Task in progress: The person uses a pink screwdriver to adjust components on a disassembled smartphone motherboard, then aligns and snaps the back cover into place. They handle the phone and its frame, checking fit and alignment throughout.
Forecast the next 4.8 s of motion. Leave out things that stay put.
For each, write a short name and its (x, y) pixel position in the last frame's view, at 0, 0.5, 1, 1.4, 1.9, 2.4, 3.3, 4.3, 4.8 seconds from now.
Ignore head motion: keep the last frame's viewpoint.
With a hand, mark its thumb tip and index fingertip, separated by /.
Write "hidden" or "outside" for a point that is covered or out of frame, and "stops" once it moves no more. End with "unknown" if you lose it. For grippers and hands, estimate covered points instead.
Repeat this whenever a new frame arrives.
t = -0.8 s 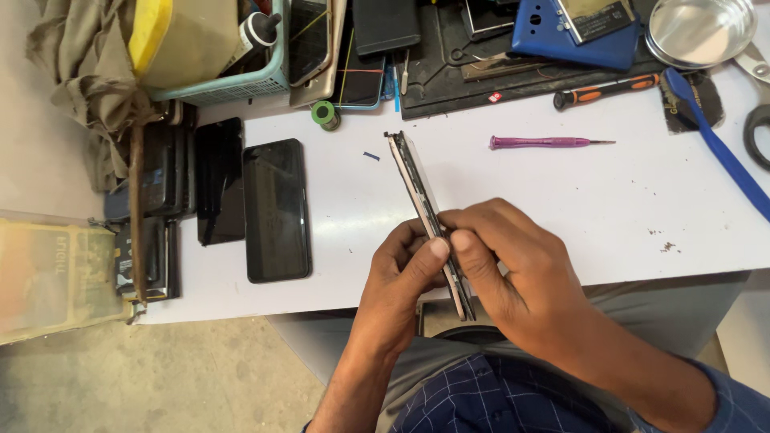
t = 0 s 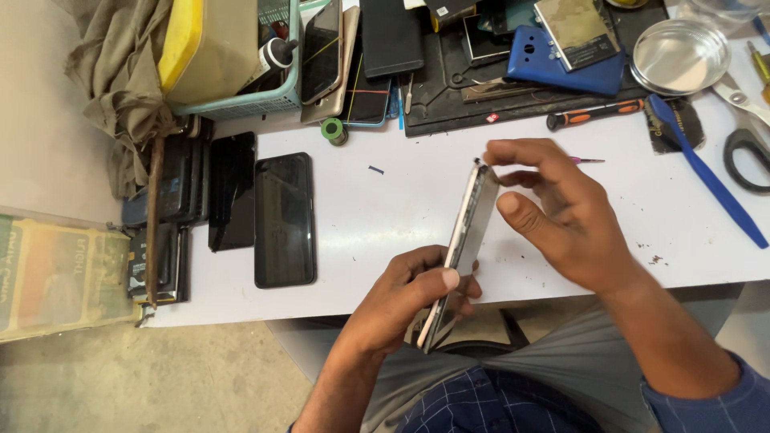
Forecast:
thin smartphone with rose-gold back cover: (458, 253) (473, 236) (479, 214) (471, 217) (463, 221) (461, 244) (453, 236) (465, 222) (458, 227)
left hand: (453, 276)/(470, 270) (459, 249)/(463, 253) (442, 246)/(443, 218) (422, 243)/(429, 221) (413, 242)/(420, 221) (402, 256)/(413, 241) (399, 247)/(408, 231) (439, 230)/(442, 216) (444, 238)/(440, 217)
right hand: (499, 204)/(489, 159) (531, 196)/(520, 178) (542, 188)/(539, 169) (525, 204)/(525, 184) (519, 213)/(523, 196) (525, 256)/(543, 217) (518, 237)/(535, 209) (500, 228)/(500, 205) (477, 229)/(482, 217)

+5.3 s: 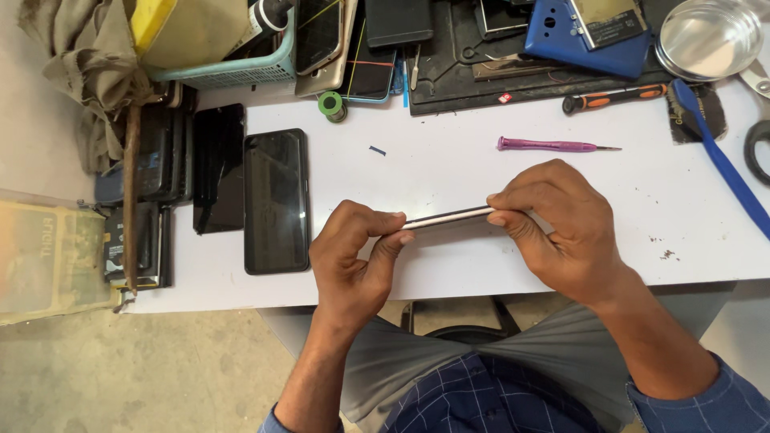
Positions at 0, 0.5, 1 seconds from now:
thin smartphone with rose-gold back cover: (450, 219) (448, 217) (465, 210)
right hand: (489, 216)/(494, 204) (488, 214)/(495, 202) (499, 200)/(504, 182)

